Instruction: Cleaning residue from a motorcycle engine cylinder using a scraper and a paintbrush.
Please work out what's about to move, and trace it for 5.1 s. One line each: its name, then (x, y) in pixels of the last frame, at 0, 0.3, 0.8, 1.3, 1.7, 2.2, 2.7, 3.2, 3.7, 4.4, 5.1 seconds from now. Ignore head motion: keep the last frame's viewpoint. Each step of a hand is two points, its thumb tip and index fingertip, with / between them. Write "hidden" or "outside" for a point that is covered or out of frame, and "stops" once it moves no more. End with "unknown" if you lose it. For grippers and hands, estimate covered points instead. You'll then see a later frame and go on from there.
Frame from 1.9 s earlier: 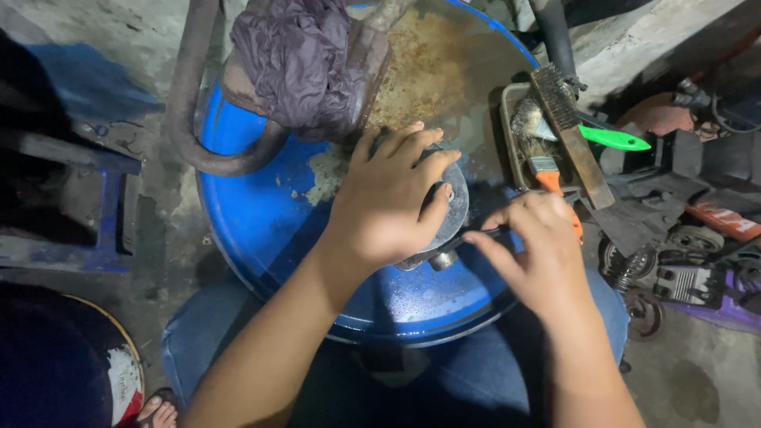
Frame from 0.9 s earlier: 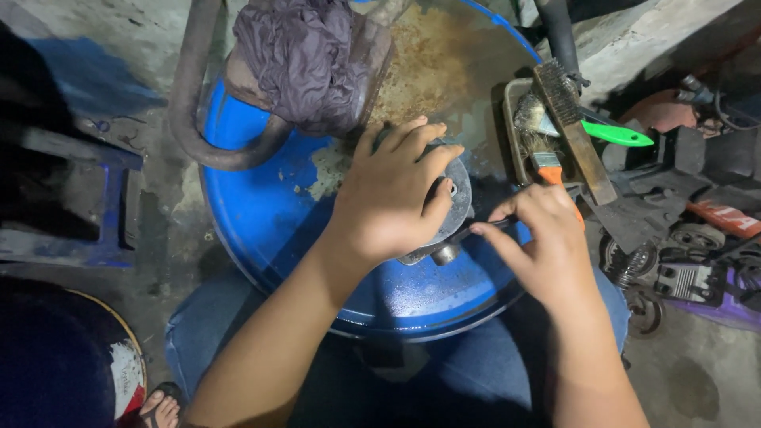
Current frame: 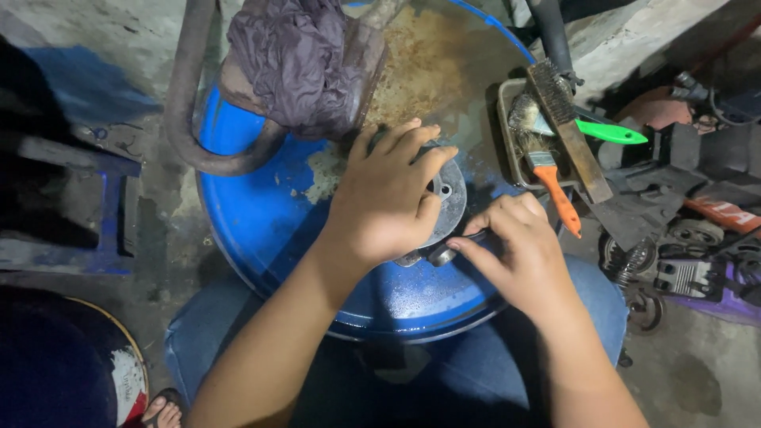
small dark toothbrush-style scrubbing brush: (478, 237) (477, 239) (480, 237) (483, 232) (471, 242) (486, 233) (480, 237) (496, 226) (474, 242) stops
right hand: (451, 245)/(471, 237) (449, 249)/(468, 242) (452, 246)/(473, 238) (457, 241)/(480, 233) (443, 253)/(464, 242) (459, 239)/(483, 231) (453, 247)/(476, 236) (470, 232)/(495, 227) (449, 251)/(470, 242) stops

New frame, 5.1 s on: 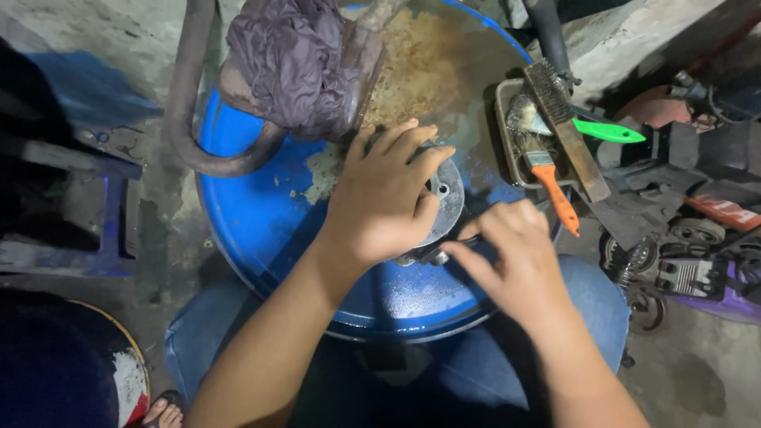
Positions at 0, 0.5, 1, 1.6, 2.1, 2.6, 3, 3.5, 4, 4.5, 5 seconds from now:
small dark toothbrush-style scrubbing brush: (471, 240) (468, 241) (483, 231) (479, 233) (478, 236) (487, 229) (486, 229) (486, 231) (471, 242) (487, 227) (482, 233)
right hand: (446, 248)/(469, 239) (441, 249)/(466, 241) (455, 238)/(481, 234) (454, 246)/(478, 235) (451, 246)/(475, 237) (462, 237)/(487, 231) (458, 239)/(485, 231) (459, 240)/(484, 233) (446, 252)/(469, 241) (460, 235)/(486, 228) (457, 243)/(481, 234)

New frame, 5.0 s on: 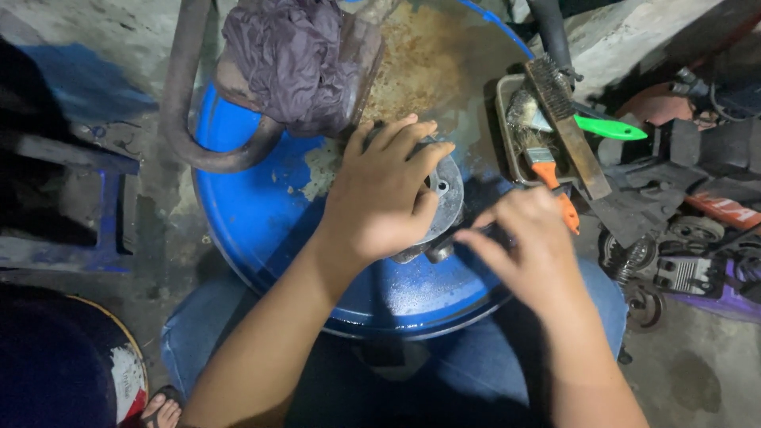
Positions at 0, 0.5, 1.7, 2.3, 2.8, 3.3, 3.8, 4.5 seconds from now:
small dark toothbrush-style scrubbing brush: (482, 229) (481, 229) (484, 227) (479, 231) (500, 208) (504, 208) (511, 209) (507, 215)
right hand: (456, 240)/(480, 230) (455, 239)/(480, 229) (456, 237)/(480, 227) (451, 243)/(474, 231) (474, 216)/(501, 209) (479, 216)/(505, 212) (487, 216)/(511, 214) (483, 224)/(507, 221)

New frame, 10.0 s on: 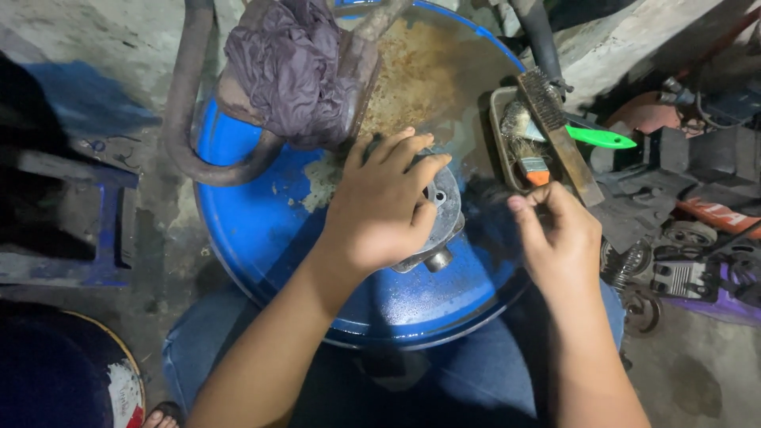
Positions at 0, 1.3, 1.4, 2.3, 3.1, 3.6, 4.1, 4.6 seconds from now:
small dark toothbrush-style scrubbing brush: (530, 202) (493, 186) (467, 165) (460, 158) (461, 161) (449, 152) stops
orange-handled paintbrush: (539, 178) (539, 178) (539, 178) (590, 167) (580, 172) (530, 258) (496, 244) (536, 244)
left hand: (419, 198)/(443, 159) (483, 224)/(456, 234) (466, 203)/(455, 214) (453, 195)/(435, 207) (451, 193)/(432, 209) (439, 185)/(425, 208) stops
right hand: (517, 201)/(530, 213) (544, 201)/(547, 181) (546, 200)/(576, 182) (639, 171)/(621, 162) (643, 169)/(612, 172) (645, 213)/(573, 234) (575, 202)/(533, 226) (650, 216)/(581, 229)

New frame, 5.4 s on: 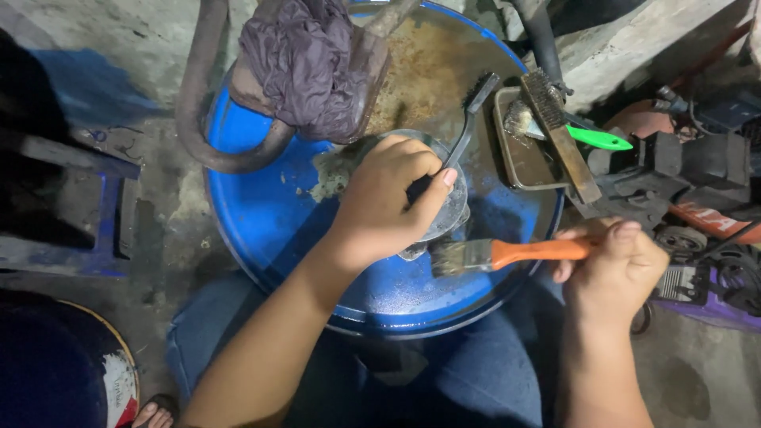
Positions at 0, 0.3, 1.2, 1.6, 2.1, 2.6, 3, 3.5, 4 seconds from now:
orange-handled paintbrush: (518, 252) (510, 245) (511, 244) (505, 256) (510, 255) (534, 227) (541, 212) (552, 214) (588, 174)
right hand: (632, 225)/(563, 237) (608, 220)/(557, 234) (608, 211)/(551, 227) (600, 224)/(546, 241) (609, 226)/(559, 238) (639, 212)/(590, 225) (642, 203)/(594, 211) (669, 212)/(610, 218) (679, 180)/(637, 191)

